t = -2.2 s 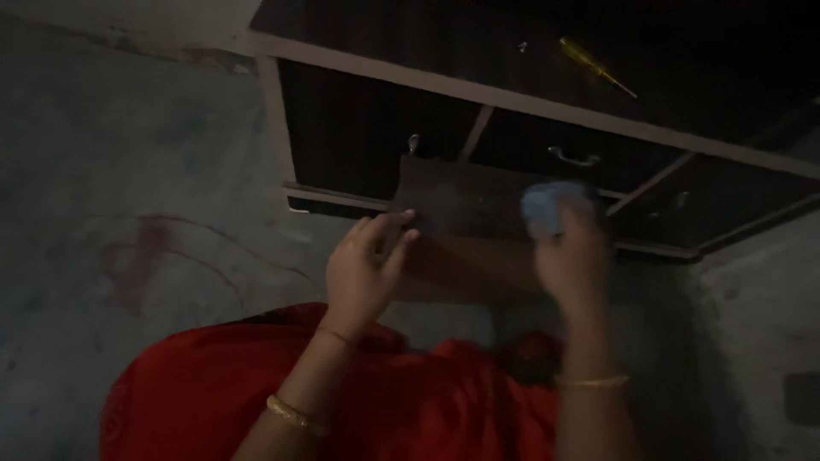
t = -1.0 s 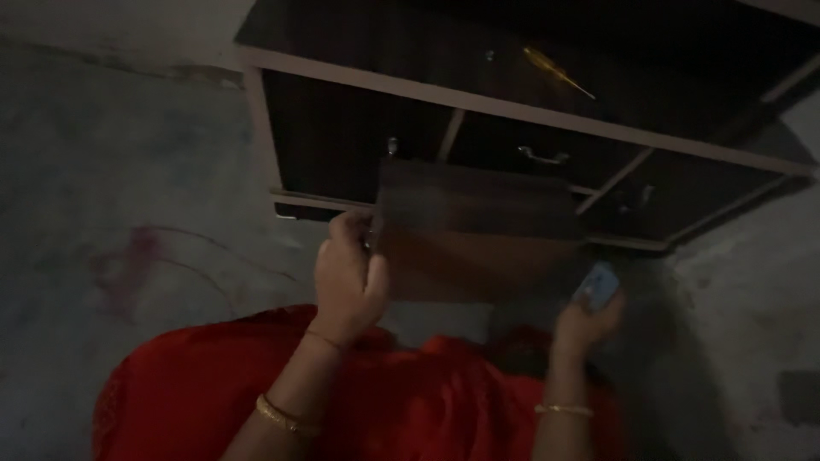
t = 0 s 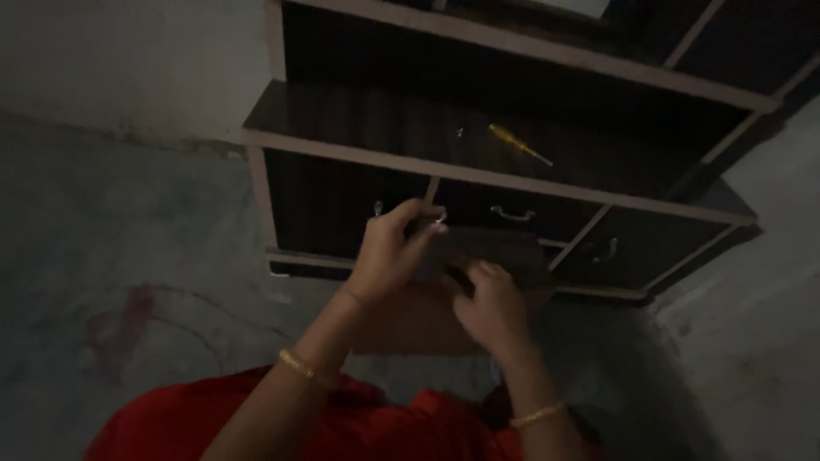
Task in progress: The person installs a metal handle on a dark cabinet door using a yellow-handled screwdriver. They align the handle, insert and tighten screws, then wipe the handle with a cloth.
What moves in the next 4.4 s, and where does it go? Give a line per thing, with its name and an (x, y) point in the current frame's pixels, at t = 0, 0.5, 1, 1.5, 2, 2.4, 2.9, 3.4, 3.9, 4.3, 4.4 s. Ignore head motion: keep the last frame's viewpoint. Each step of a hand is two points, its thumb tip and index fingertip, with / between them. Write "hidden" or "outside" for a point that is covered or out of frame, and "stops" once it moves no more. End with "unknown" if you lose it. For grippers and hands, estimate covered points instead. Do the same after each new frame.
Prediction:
dark wooden drawer: (446, 289) (448, 282) (448, 282) (448, 282) (448, 282) (448, 282) (448, 282) (465, 286) (482, 300) stops
metal handle: (433, 219) (423, 224) (420, 222) (430, 225) (433, 230) (433, 234) (431, 236) (447, 250) (494, 294) (493, 298) (489, 300)
left hand: (438, 226)/(440, 210) (441, 224)/(441, 216) (436, 222)/(436, 216) (443, 228)/(435, 229) (448, 233)/(437, 231) (446, 240)/(437, 238) (443, 239)/(444, 230) (457, 257)/(454, 249) (494, 298)/(501, 288) (497, 300)/(502, 297) (493, 300)/(499, 298)
right hand: (449, 283)/(459, 272) (489, 171)/(490, 163) (458, 119)/(460, 116) (467, 112)/(467, 114) (470, 118)/(465, 113) (470, 107)/(470, 99) (523, 167)/(521, 164) (506, 236)/(508, 232) (527, 264)/(528, 269) (527, 269)/(528, 280) (526, 271)/(529, 280)

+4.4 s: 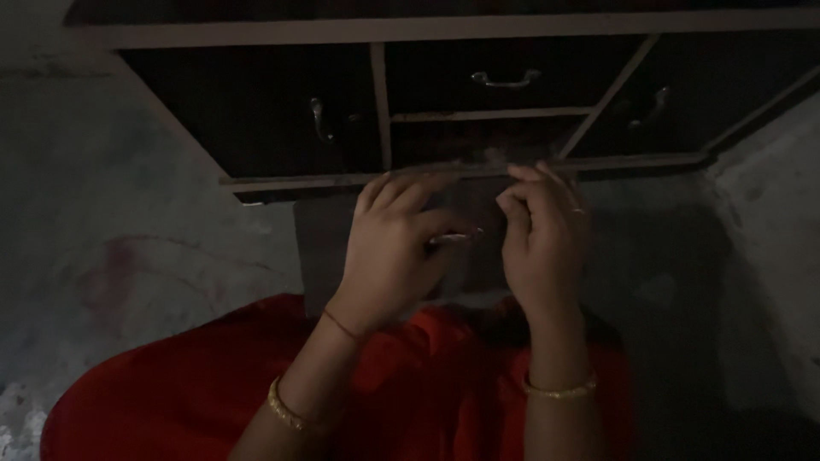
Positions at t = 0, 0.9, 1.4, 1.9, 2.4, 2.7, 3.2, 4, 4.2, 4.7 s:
left hand: (458, 238)/(464, 234) (462, 243)/(469, 236) (463, 242)/(468, 234) (461, 240)/(467, 234) (467, 253)/(468, 247) (459, 241)/(469, 237) stops
right hand: (505, 185)/(512, 197) (504, 186)/(505, 195) (504, 188)/(507, 194) (504, 186)/(507, 196) (502, 185)/(506, 195) (503, 185)/(506, 195) (516, 192)/(514, 191) (512, 222)/(515, 218) (504, 231)/(503, 221) (493, 244)/(494, 230)

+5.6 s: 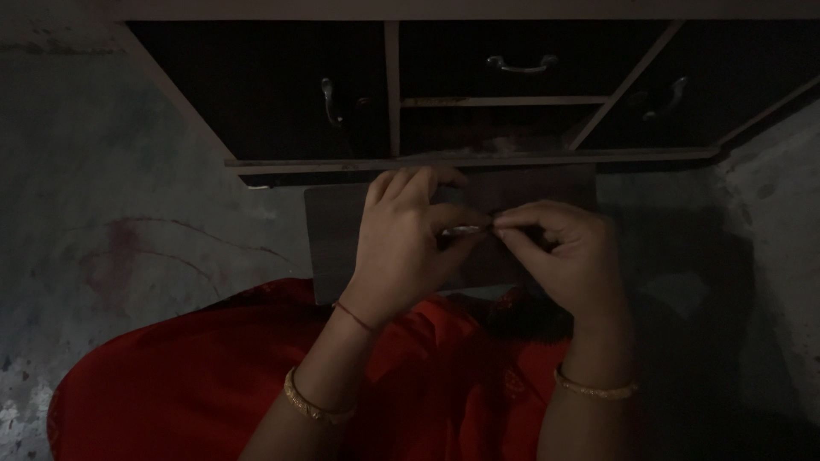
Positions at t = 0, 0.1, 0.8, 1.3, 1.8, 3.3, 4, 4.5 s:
metal handle: (463, 229) (463, 229) (464, 227) (462, 222) (448, 217) (456, 214) stops
yellow-handled screwdriver: hidden hidden hidden hidden outside (605, 167) (585, 173) (579, 182)
left hand: (476, 234)/(479, 224) (476, 233)/(479, 223) (476, 228)/(479, 218) (477, 227)/(481, 220) (462, 221)/(461, 204) (475, 218)/(474, 209) (478, 220)/(481, 212) (476, 221)/(480, 213)
right hand: (501, 228)/(500, 221) (501, 230)/(499, 223) (503, 227)/(503, 210) (502, 228)/(503, 204) (538, 172)/(541, 152) (592, 166)/(592, 145) (566, 180)/(567, 160) (555, 188)/(560, 169)

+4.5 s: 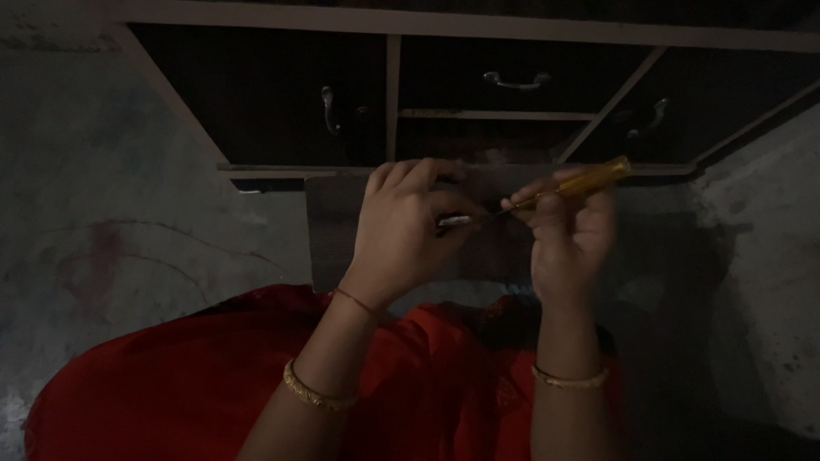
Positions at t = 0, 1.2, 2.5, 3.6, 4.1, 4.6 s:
yellow-handled screwdriver: (570, 187) (546, 204) (548, 202) (533, 198) stops
right hand: (547, 194)/(551, 177) (522, 211)/(514, 191) (504, 209)/(520, 196) (497, 213)/(501, 206) (491, 212)/(492, 205) (488, 214)/(490, 201)

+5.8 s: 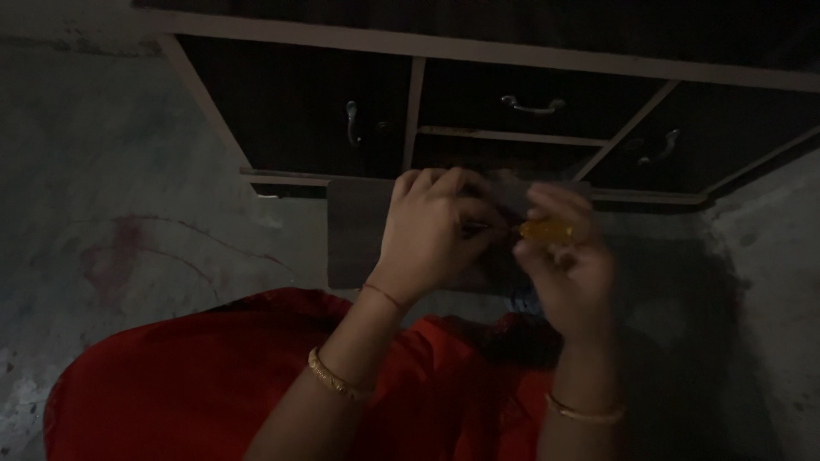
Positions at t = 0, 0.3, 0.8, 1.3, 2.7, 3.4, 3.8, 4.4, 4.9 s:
yellow-handled screwdriver: (545, 230) (555, 226) (561, 224) (547, 239) (547, 233) (539, 222) (541, 231) (598, 222) (583, 218)
left hand: (492, 233)/(490, 227) (496, 233)/(492, 224) (497, 245)/(495, 219) (495, 232)/(495, 225) (492, 228)/(494, 215) (478, 231)/(479, 211) (480, 229)/(480, 215) (496, 239)/(492, 217) (501, 240)/(497, 217)
right hand: (518, 243)/(531, 204) (540, 233)/(536, 216) (535, 229)/(543, 220) (515, 239)/(535, 222) (522, 239)/(519, 217) (506, 225)/(520, 222) (503, 233)/(513, 212) (567, 220)/(572, 198) (543, 222)/(549, 201)

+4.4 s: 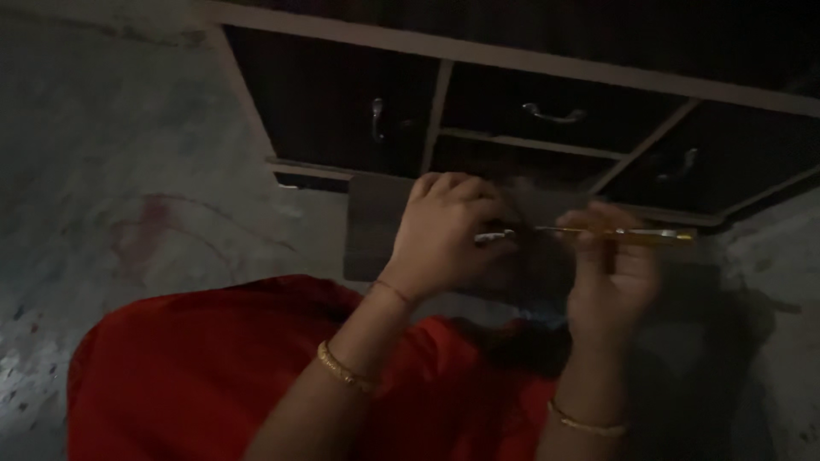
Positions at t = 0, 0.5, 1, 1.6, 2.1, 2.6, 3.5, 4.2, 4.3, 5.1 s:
yellow-handled screwdriver: (615, 234) (600, 229) (593, 229) (596, 232) (594, 234) (607, 233) (594, 230) (567, 227) (569, 223) (579, 222)
right hand: (585, 230)/(591, 210) (560, 231)/(567, 211) (553, 232)/(554, 216) (554, 234)/(553, 221) (556, 234)/(557, 215) (574, 234)/(583, 212) (557, 235)/(553, 230) (530, 233)/(540, 222) (541, 238)/(542, 219) (546, 234)/(554, 223)

